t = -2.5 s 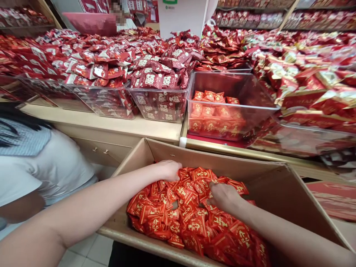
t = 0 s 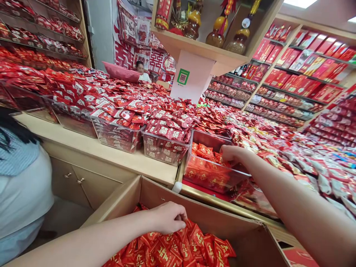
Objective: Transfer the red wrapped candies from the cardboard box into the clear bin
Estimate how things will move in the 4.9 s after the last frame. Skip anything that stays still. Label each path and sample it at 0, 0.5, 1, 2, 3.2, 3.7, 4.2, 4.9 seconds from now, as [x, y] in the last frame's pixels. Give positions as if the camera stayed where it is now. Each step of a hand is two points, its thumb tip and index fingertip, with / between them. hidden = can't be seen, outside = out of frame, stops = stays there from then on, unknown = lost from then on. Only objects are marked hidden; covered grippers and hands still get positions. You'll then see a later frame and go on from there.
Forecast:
left hand: [184, 226]/[186, 224] [182, 230]/[185, 225] [181, 232]/[183, 227] [176, 238]/[180, 227] [182, 252]/[182, 228] [188, 225]/[186, 224] [196, 216]/[194, 216] [199, 219]/[194, 225]
right hand: [217, 160]/[219, 158] [223, 165]/[220, 167] [229, 174]/[228, 174] unknown

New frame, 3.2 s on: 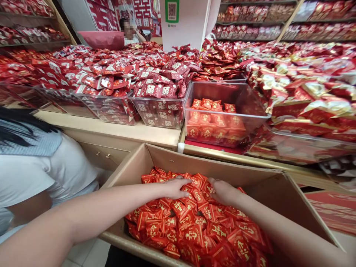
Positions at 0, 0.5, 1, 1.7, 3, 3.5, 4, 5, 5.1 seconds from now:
left hand: [190, 197]/[190, 180] [191, 178]/[190, 177] [197, 170]/[196, 170] [197, 172]/[196, 177] [189, 182]/[195, 182] [176, 203]/[183, 193] [180, 210]/[187, 187] [188, 189]/[193, 176] [189, 182]/[192, 171]
right hand: [214, 195]/[209, 186] [212, 192]/[210, 192] [206, 167]/[205, 174] [198, 171]/[201, 168] [195, 113]/[194, 110] [184, 140]/[185, 143] unknown

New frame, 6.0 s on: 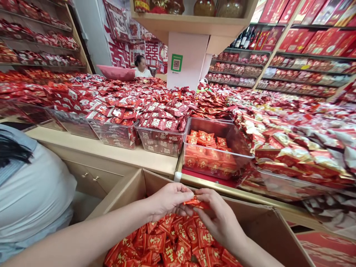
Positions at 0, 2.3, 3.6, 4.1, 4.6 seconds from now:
red candy packet with gold lettering: hidden hidden [194, 203] [197, 203] [201, 194]
red candy packet with gold lettering: hidden hidden [185, 210] [184, 198] [182, 194]
left hand: [195, 193]/[192, 196] [180, 210]/[184, 208] [199, 214]/[202, 223] [196, 201]/[200, 203] [197, 202]/[199, 201]
right hand: [201, 210]/[196, 202] [200, 252]/[196, 244] [199, 197]/[198, 211] [205, 198]/[199, 189] [204, 195]/[201, 202]

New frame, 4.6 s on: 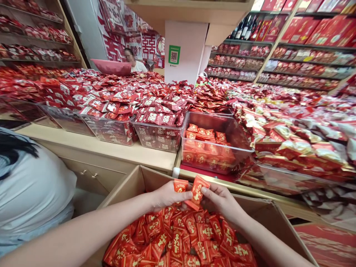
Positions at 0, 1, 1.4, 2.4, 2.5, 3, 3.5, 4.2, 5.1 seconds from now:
red candy packet with gold lettering: [180, 189] [171, 185] [172, 183] [192, 196] [193, 195] [194, 195] [217, 133] hidden hidden
left hand: [195, 197]/[198, 197] [176, 169]/[186, 182] [178, 168]/[186, 180] [197, 212]/[201, 201] [197, 208]/[203, 202] [196, 206]/[200, 207] [188, 230]/[194, 216] [180, 239]/[189, 219] [176, 239]/[187, 218]
right hand: [202, 190]/[200, 197] [211, 123]/[212, 120] [219, 139]/[217, 137] [199, 193]/[203, 197] [201, 191]/[205, 195] [197, 196]/[202, 197] [224, 139]/[227, 134] [190, 143]/[192, 146] [191, 143]/[193, 143]

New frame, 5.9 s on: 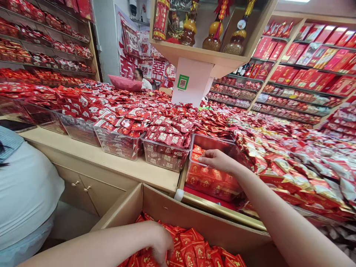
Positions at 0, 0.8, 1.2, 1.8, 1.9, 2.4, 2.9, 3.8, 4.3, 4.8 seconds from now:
red candy packet with gold lettering: hidden hidden hidden [193, 228] [195, 226] [196, 224] [202, 224] [201, 215] [222, 156] hidden
left hand: outside/[170, 265] outside/[160, 258] [194, 217]/[194, 215] [195, 220]/[194, 220] [196, 214]/[195, 215] [192, 233]/[203, 205] [201, 222]/[197, 217] [200, 215]/[199, 211] [194, 208]/[193, 209] [196, 221]/[193, 219]
right hand: [198, 161]/[202, 164] [199, 161]/[201, 164] [193, 215]/[193, 200] [194, 231]/[193, 234] [197, 228]/[195, 228] [205, 216]/[201, 212] [209, 214]/[209, 215] [207, 215]/[210, 221] [229, 155]/[226, 154] [213, 166]/[216, 169]

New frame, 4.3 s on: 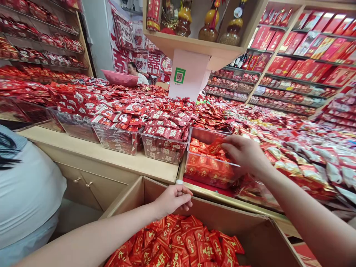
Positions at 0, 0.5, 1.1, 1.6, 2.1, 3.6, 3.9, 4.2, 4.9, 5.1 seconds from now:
red candy packet with gold lettering: hidden hidden hidden hidden hidden [199, 209] [198, 211] [203, 212] [204, 221] [222, 188]
left hand: [192, 195]/[191, 196] [194, 207]/[192, 206] [190, 216]/[193, 213] [178, 241]/[183, 231] [180, 251]/[186, 231] [202, 216]/[201, 200] [201, 217]/[200, 196] [203, 229]/[204, 206] [198, 232]/[196, 228] [196, 221]/[200, 215]
right hand: [224, 145]/[222, 145] [209, 157]/[212, 159] [204, 153]/[211, 159] unknown

